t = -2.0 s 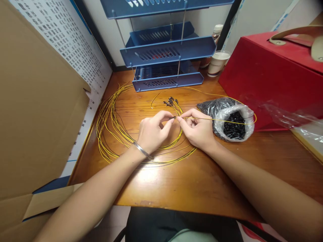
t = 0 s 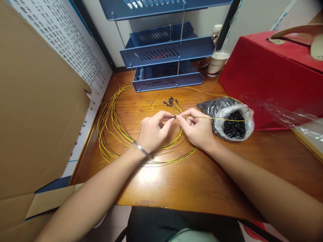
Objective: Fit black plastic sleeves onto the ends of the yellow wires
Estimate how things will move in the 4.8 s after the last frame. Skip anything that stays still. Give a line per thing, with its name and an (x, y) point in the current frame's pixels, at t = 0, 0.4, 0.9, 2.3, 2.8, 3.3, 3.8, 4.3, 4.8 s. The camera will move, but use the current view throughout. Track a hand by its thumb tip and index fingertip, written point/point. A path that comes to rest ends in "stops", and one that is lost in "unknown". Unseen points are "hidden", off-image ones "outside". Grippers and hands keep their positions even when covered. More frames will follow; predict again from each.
single yellow wire: (251, 110) (252, 110) (252, 110) (250, 109) (250, 109) (249, 109) (248, 108) (246, 108) (246, 107)

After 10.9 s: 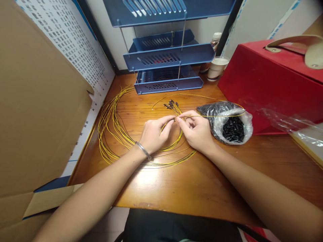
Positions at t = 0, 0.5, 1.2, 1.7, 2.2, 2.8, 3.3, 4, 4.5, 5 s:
right hand: (178, 119)/(178, 120) (177, 119)/(178, 122) (178, 120)/(177, 122) (178, 120)/(178, 122) (177, 120)/(178, 122) (177, 120)/(178, 122) (177, 120)/(177, 122) (178, 120)/(178, 121) (177, 120)/(178, 121) (185, 112)/(186, 110)

